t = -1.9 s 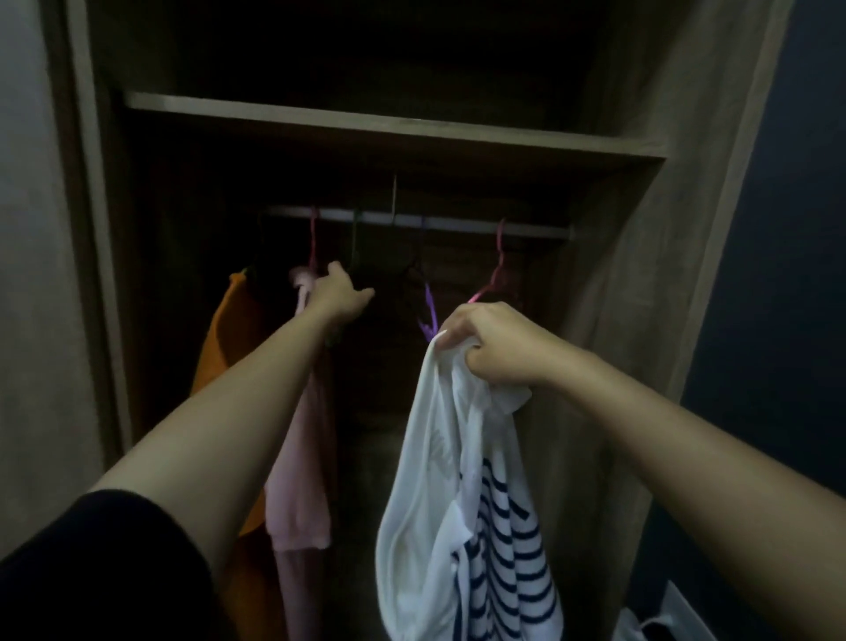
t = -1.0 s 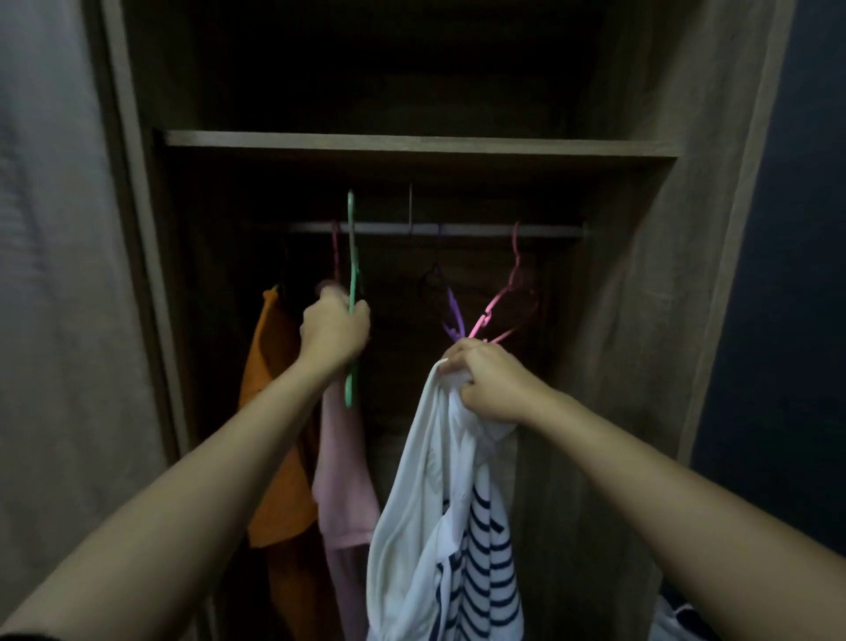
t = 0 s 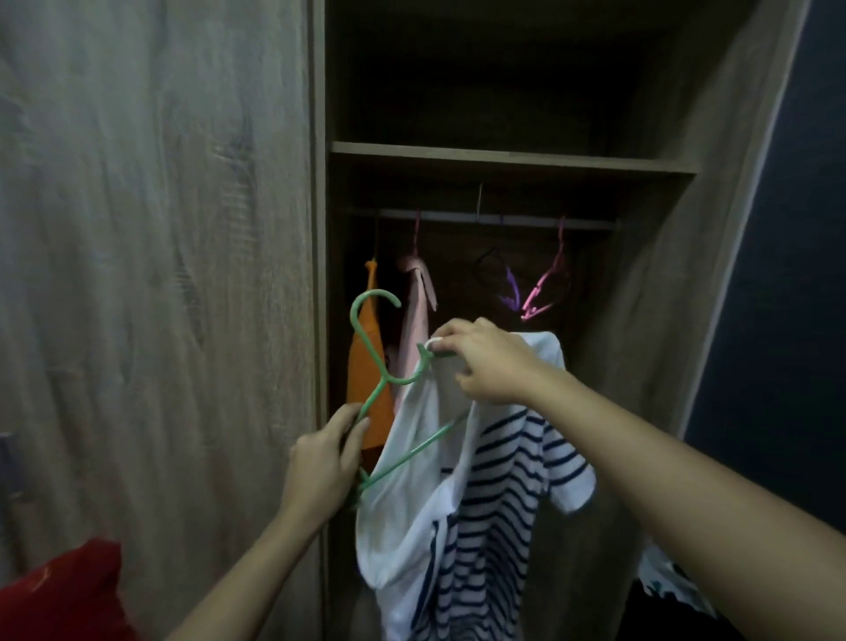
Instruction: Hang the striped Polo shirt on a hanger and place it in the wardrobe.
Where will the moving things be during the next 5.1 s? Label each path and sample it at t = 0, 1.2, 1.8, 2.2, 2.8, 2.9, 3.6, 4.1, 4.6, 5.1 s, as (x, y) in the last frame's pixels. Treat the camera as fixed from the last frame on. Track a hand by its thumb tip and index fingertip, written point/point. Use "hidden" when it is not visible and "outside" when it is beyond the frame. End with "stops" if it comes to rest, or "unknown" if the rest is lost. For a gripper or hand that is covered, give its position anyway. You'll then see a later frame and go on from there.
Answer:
white polo shirt with navy stripes: (469, 509) (540, 540) (472, 526) (462, 537) (453, 524) (448, 517) (433, 508) (492, 435) (475, 364) (474, 367)
green plastic hanger: (412, 416) (522, 420) (494, 387) (462, 399) (457, 356) (442, 344) (491, 347) (482, 275) (468, 229) (469, 245)
left hand: (364, 420)/(365, 409) (394, 487)/(406, 451) (417, 391)/(407, 375) (378, 400)/(370, 404) (365, 350)/(355, 361) (357, 342)/(344, 353) (443, 347)/(419, 350) (507, 337)/(485, 288) (498, 293)/(479, 253) (501, 304)/(482, 271)
right hand: (451, 367)/(423, 341) (568, 369)/(600, 385) (543, 366)/(548, 372) (571, 398)/(572, 422) (609, 443)/(604, 443) (618, 450)/(628, 469) (458, 318)/(444, 331) (473, 287)/(465, 294) (464, 247)/(458, 249) (466, 265)/(463, 272)

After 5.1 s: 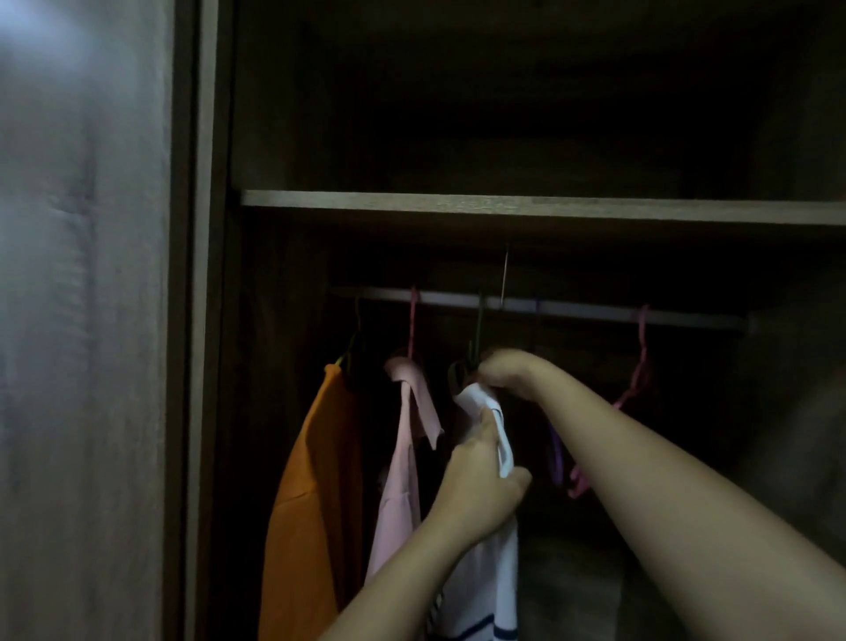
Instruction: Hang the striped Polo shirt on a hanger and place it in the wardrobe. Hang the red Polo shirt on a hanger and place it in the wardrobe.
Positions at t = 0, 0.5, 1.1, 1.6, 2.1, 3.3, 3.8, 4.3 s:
green plastic hanger: (476, 350) (468, 366) stops
left hand: (527, 466)/(497, 394) (315, 570)/(292, 473) outside outside outside unknown
right hand: (480, 376)/(474, 388) (342, 411)/(325, 404) outside outside outside outside outside outside

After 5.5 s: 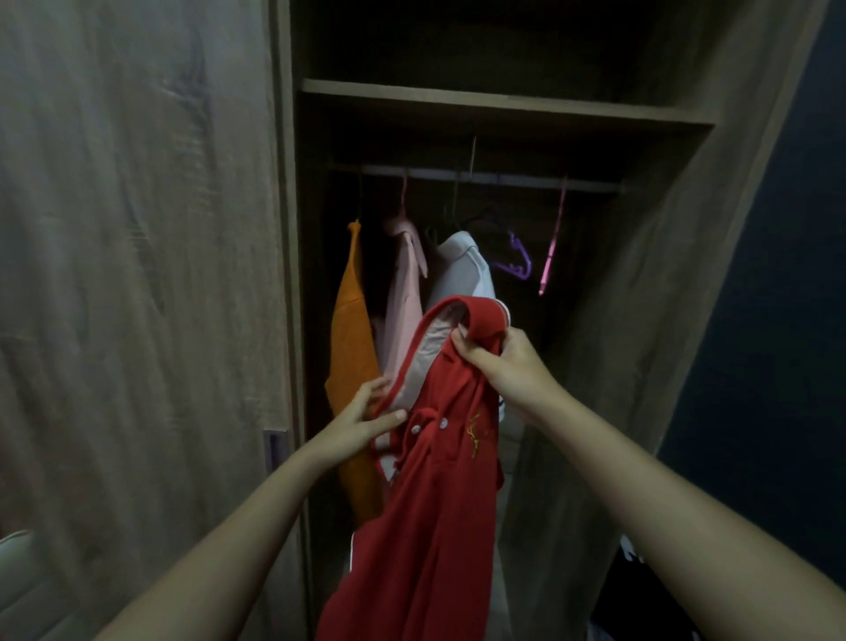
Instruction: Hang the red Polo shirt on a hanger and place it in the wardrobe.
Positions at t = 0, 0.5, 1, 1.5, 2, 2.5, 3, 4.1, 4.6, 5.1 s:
red polo shirt with white trim: (430, 489) (446, 474) (413, 485) (412, 510) (439, 515) (527, 462) (591, 415) (512, 482) (486, 557) (566, 548)
purple plastic hanger: (509, 254) (509, 254) (509, 254) (509, 254) (509, 254) (509, 254) (506, 252) (397, 355) (426, 450) (455, 375)
left hand: (409, 419)/(403, 398) (436, 296)/(431, 294) (371, 323)/(373, 314) (294, 363)/(325, 359) (348, 373)/(369, 372) (496, 293)/(495, 283) (526, 236)/(491, 236) (300, 374)/(319, 365) (355, 467)/(367, 447) (461, 568)/(457, 518)
right hand: (451, 337)/(448, 337) (526, 419)/(537, 359) (544, 371)/(513, 366) (537, 403)/(506, 404) (552, 402)/(535, 401) (555, 331)/(532, 339) (599, 330)/(570, 330) (552, 356)/(532, 339) (449, 397)/(449, 380) (490, 320)/(518, 329)

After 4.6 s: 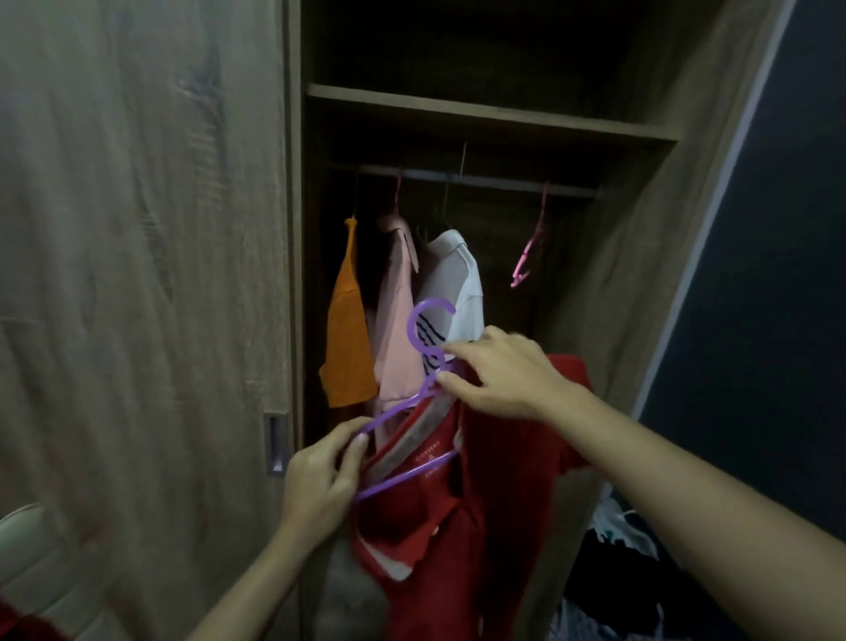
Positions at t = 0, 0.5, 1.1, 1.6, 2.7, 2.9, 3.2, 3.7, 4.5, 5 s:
red polo shirt with white trim: (476, 509) (543, 496) (536, 518) (503, 516) (440, 468) (436, 471) (429, 460) (432, 451) (504, 365) (507, 363)
purple plastic hanger: (423, 423) (451, 354) (546, 390) (499, 374) (445, 327) (464, 334) (453, 324) (465, 315) (513, 276) (514, 283)
left hand: (362, 433)/(371, 418) (454, 521)/(450, 480) (367, 436)/(398, 428) (469, 441)/(469, 404) (342, 321)/(335, 334) (361, 318)/(344, 341) (327, 305)/(336, 324) (423, 332)/(425, 332) (504, 306)/(496, 309) (501, 312)/(495, 315)
right hand: (445, 374)/(444, 361) (483, 304)/(506, 314) (574, 358)/(586, 373) (508, 358)/(525, 359) (590, 330)/(578, 315) (546, 331)/(543, 341) (538, 320)/(537, 327) (529, 293)/(527, 292) (509, 242)/(544, 234) (500, 239)/(514, 238)

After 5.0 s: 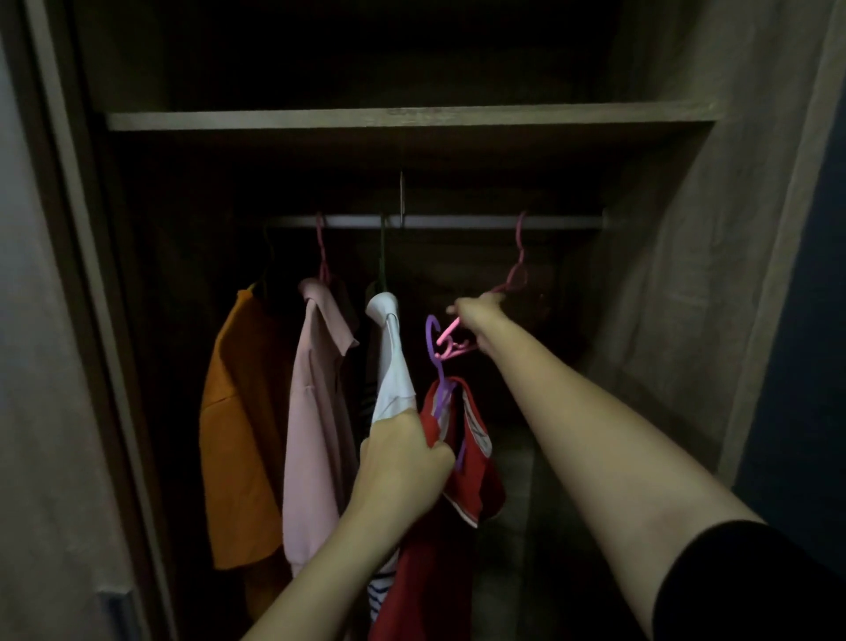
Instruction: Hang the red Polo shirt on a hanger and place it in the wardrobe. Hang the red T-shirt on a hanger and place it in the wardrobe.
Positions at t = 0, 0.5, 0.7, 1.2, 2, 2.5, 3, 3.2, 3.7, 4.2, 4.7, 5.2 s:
red polo shirt with white trim: (439, 535) (449, 484) (465, 442) (482, 421) (449, 475) (402, 362) stops
purple plastic hanger: (443, 390) (465, 313) (451, 243) (440, 252) (433, 240) stops
pink plastic hanger: (486, 311) (522, 314) (545, 316) (534, 318) (517, 317) stops
left hand: (433, 434)/(419, 443) (475, 329)/(461, 348) (470, 275)/(461, 278) (467, 279)/(456, 278) (385, 411)/(379, 382) (146, 483)/(142, 441) outside outside outside outside outside/(93, 627) (281, 525)/(300, 506)
right hand: (457, 301)/(484, 295) (501, 307)/(520, 290) (533, 315)/(531, 290) (564, 313)/(556, 283) (445, 396)/(461, 347) (215, 470)/(249, 411) outside outside outside outside (336, 569)/(322, 533) (415, 512)/(395, 514)

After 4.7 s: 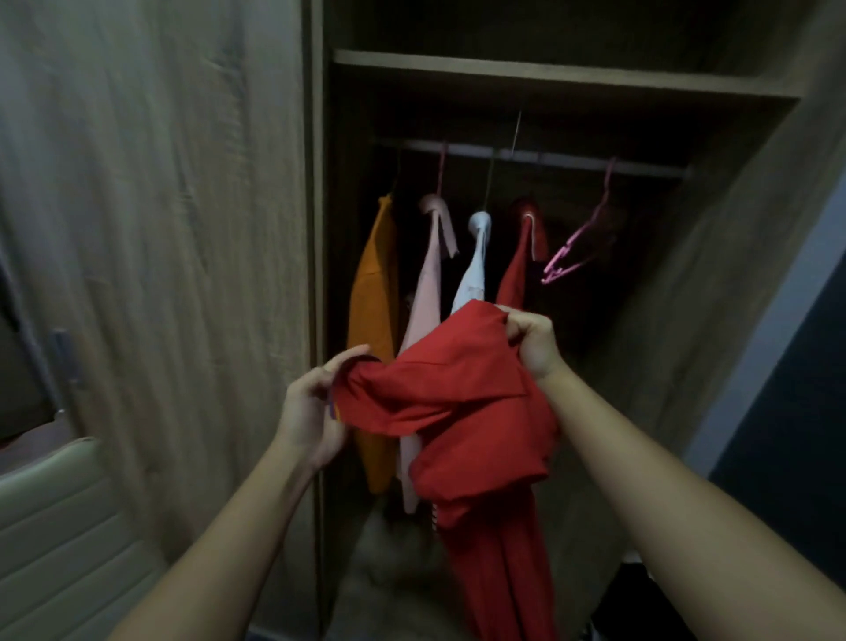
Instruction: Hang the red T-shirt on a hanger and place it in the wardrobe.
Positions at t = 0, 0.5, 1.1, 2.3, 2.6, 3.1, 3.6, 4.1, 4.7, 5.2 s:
red T-shirt with yellow trim: (476, 436) (462, 460) (471, 464) (452, 451) (454, 460) (509, 442) (634, 404) (645, 372) (588, 427) (533, 454)
pink plastic hanger: (582, 244) (582, 244) (582, 244) (582, 244) (582, 244) (582, 244) (582, 244) (617, 235) (537, 269) (408, 337)
left hand: (350, 381)/(373, 352) (487, 308)/(494, 303) (489, 335)/(480, 323) (392, 261)/(417, 263) (386, 278)/(421, 282) (447, 283)/(463, 283) (625, 235)/(622, 246) (661, 225)/(655, 228) (527, 256)/(531, 262) (338, 313)/(347, 312)
right hand: (502, 341)/(496, 324) (527, 342)/(517, 339) (506, 333)/(521, 288) (574, 328)/(578, 333) (596, 376)/(570, 360) (659, 305)/(610, 296) (678, 278)/(640, 273) (721, 274)/(679, 268) (634, 322)/(615, 307) (596, 329)/(588, 299)

